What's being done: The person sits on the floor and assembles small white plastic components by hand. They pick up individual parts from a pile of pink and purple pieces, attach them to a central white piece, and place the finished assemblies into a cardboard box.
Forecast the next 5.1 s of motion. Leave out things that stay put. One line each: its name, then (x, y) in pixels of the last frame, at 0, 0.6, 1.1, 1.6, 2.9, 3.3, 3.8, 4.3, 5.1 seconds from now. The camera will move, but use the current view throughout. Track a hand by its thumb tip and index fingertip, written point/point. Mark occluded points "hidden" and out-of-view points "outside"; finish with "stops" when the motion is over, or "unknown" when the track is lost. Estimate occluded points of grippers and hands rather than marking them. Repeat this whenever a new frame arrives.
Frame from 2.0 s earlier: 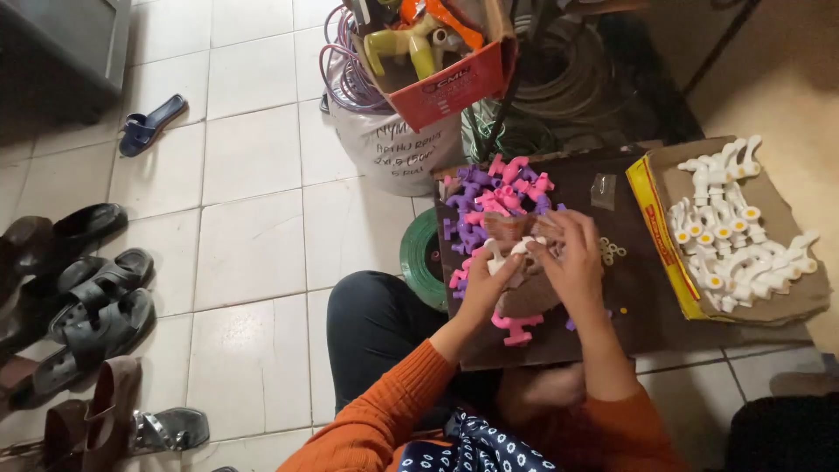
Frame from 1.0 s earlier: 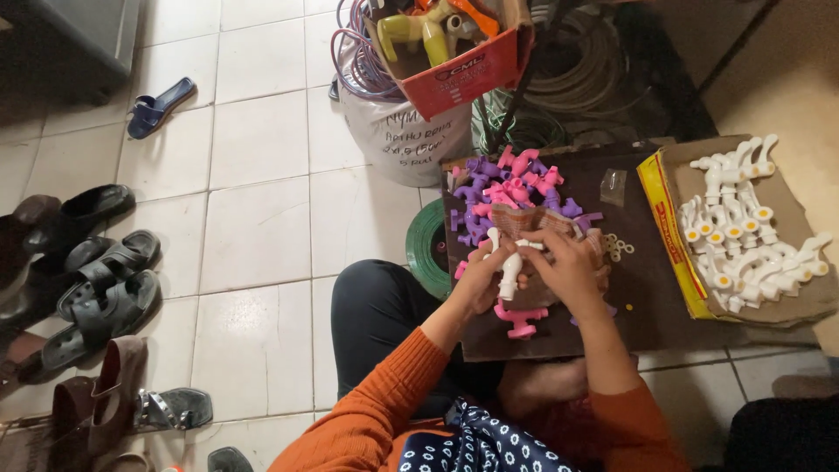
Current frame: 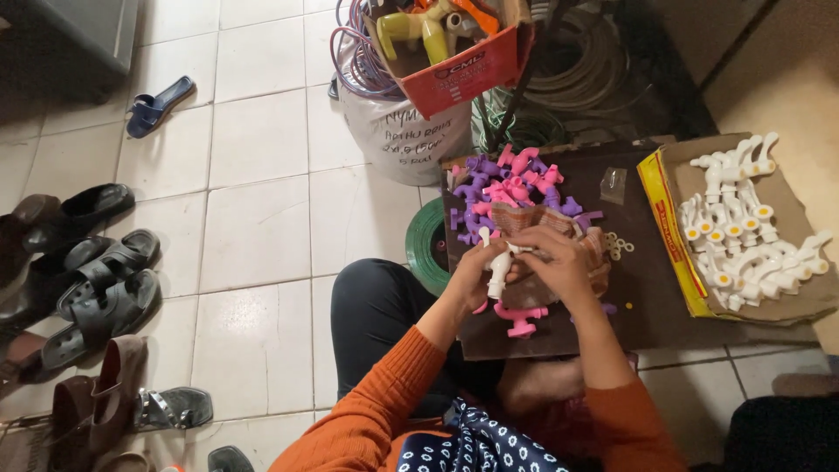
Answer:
small white threaded connector: (523, 249) (544, 235) (543, 242) (543, 242) hidden hidden hidden hidden (541, 244)
left hand: (510, 243)/(511, 241) (505, 242)/(504, 240) (514, 241)/(510, 238) (509, 242)/(508, 238) (514, 250)/(517, 243) (511, 249)/(518, 255) (512, 256)/(516, 261) (507, 253)/(513, 261) (494, 244)/(505, 251)
right hand: (512, 253)/(510, 241) (535, 241)/(537, 226) (610, 237)/(616, 225) (622, 250)/(623, 246) (521, 256)/(523, 258) (525, 252)/(527, 252) (519, 256)/(526, 244) (507, 264)/(511, 251) (540, 252)/(538, 236)

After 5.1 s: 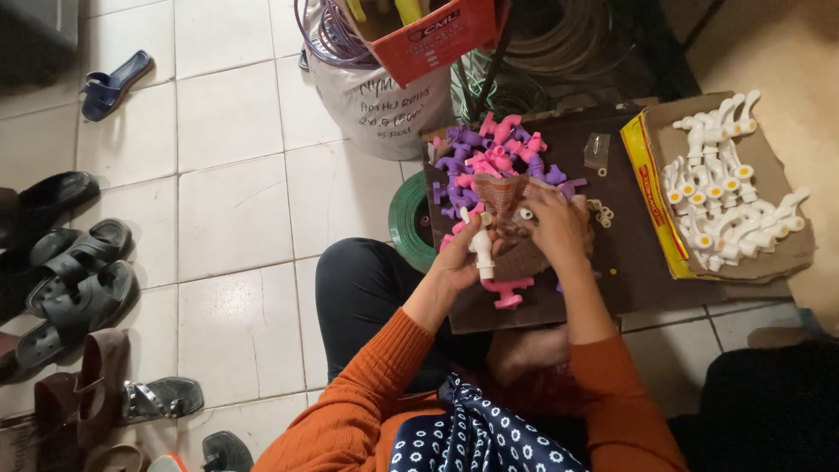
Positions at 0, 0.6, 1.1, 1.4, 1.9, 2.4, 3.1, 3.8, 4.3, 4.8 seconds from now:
white plastic tap: (480, 243) (487, 246) (489, 246) (484, 247) (483, 254) (496, 243) (500, 239) (498, 249) (496, 242) (496, 253)
small white threaded connector: (526, 214) (504, 222) (500, 224) (500, 222) (503, 228) (512, 224) (524, 220) (515, 228) (522, 229) (514, 230)
left hand: (479, 216)/(490, 222) (489, 219)/(495, 226) (491, 218)/(496, 217) (491, 220)/(493, 215) (491, 221)/(494, 219) (513, 258)/(508, 229) (507, 225)/(501, 215) (509, 232)/(505, 216) (506, 235)/(497, 216) (507, 234)/(502, 220)
right hand: (526, 222)/(523, 205) (498, 224)/(496, 218) (496, 231)/(492, 220) (490, 231)/(492, 217) (492, 241)/(491, 227) (521, 208)/(513, 213) (512, 234)/(516, 206) (506, 241)/(511, 228) (503, 239)/(509, 220) (505, 244)/(507, 231)

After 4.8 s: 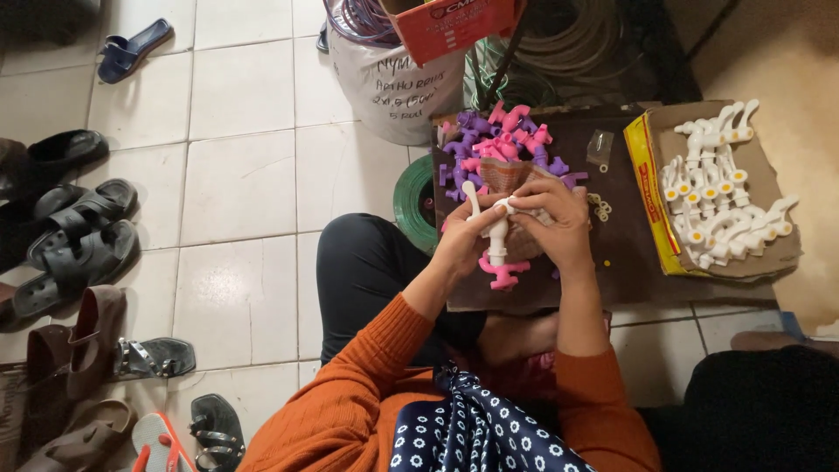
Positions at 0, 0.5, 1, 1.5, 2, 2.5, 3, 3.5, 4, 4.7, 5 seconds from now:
white plastic tap: (497, 224) (498, 225) (498, 224) (498, 222) (497, 223) (497, 223) (499, 223) (498, 224) (497, 225) (508, 231) (513, 231)
small white threaded connector: (515, 203) (523, 205) (521, 203) (521, 204) (522, 205) (522, 205) (524, 207) (521, 206) (519, 202) (534, 210) (543, 211)
right hand: (506, 215)/(509, 202) (506, 214)/(511, 194) (500, 217)/(518, 173) (505, 213)/(509, 194) (503, 214)/(507, 195) (505, 210)/(507, 192) (505, 216)/(510, 196) (501, 215)/(506, 193) (496, 212)/(507, 184) (506, 203)/(521, 200) (523, 196)/(533, 204)

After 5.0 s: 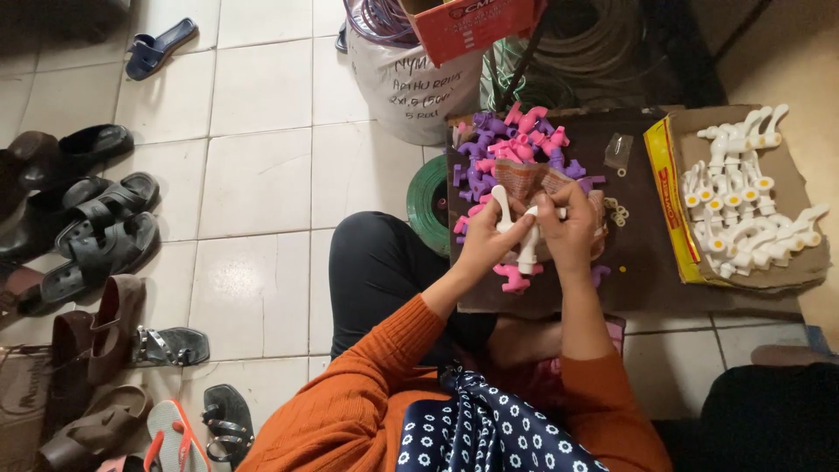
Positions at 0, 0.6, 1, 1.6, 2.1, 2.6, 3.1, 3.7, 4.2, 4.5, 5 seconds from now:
white plastic tap: (527, 233) (527, 237) (520, 224) (519, 222) (509, 215) (508, 183) (662, 157) (784, 171) hidden hidden hidden
white plastic tap: hidden hidden hidden hidden hidden hidden hidden hidden (767, 122) (747, 125) (770, 92)
left hand: (530, 219)/(522, 211) (532, 223)/(525, 215) (533, 230)/(521, 219) (527, 227)/(514, 218) (523, 219)/(512, 207) (489, 188)/(499, 173) (539, 261)/(551, 229) (549, 261)/(555, 227) (551, 260)/(557, 226) (550, 257)/(554, 221) (544, 258)/(547, 223)
right hand: (538, 198)/(548, 207) (532, 201)/(544, 204) (544, 193)/(548, 211) (548, 191)/(536, 207) (535, 192)/(535, 200) (500, 213)/(518, 185) (668, 175)/(683, 164) (778, 174)/(795, 179) (744, 148)/(757, 137) (724, 152)/(734, 144) (765, 105)/(791, 91)

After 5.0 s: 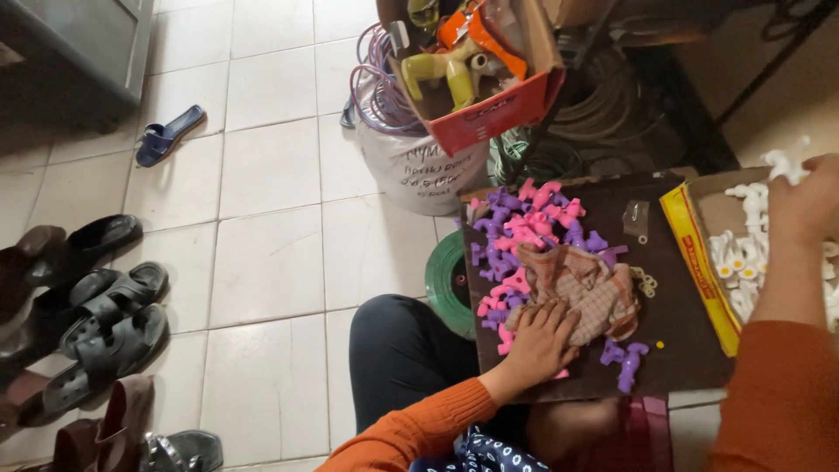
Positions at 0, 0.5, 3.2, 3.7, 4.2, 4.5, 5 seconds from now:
white plastic tap: (787, 165) (582, 255) (513, 263) (511, 255) (497, 255) (496, 258) (488, 258)
left hand: (578, 349)/(577, 312) (554, 287)/(558, 260) (505, 268)/(533, 252) (507, 259)/(524, 239) (492, 260)/(506, 240) (490, 261)/(503, 244) (482, 256)/(493, 249)
right hand: (783, 177)/(808, 164) (577, 272)/(591, 251) (572, 351)/(573, 327) (414, 379)/(416, 379) (430, 383)/(433, 373) (428, 379)/(437, 370) (481, 350)/(486, 331)

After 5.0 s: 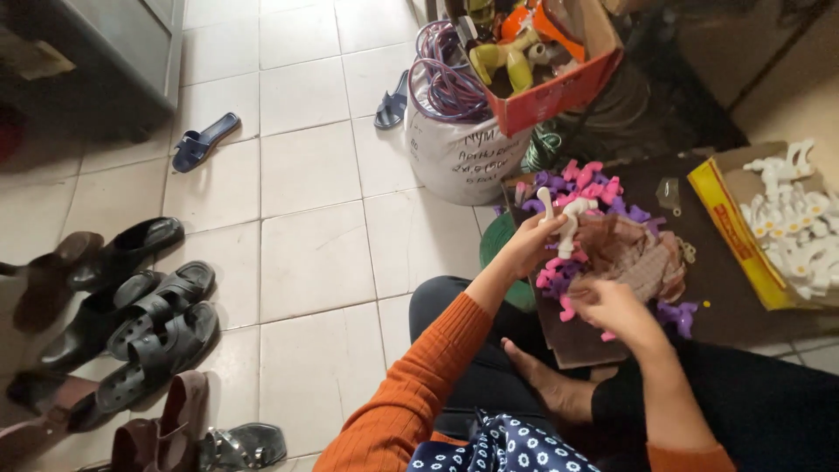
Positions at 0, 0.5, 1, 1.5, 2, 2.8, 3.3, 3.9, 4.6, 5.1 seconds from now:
white plastic tap: (568, 220) (598, 239) (634, 248) (632, 250) (638, 229) (631, 248) (615, 255) stops
left hand: (568, 217)/(569, 214) (610, 233)/(599, 227) (652, 230)/(636, 224) (648, 227)/(637, 229) (665, 216)/(650, 209) (649, 236)/(637, 231) (640, 246)/(621, 239) (640, 251)/(625, 249) (628, 255)/(615, 250) (619, 251)/(607, 248)
right hand: (571, 305)/(569, 290) (621, 224)/(614, 215) (646, 222)/(645, 220) (647, 221)/(653, 229) (654, 217)/(649, 211) (655, 239)/(654, 232) (633, 247)/(633, 239) (634, 257)/(639, 242) (636, 259)/(649, 233) (638, 254)/(645, 239)

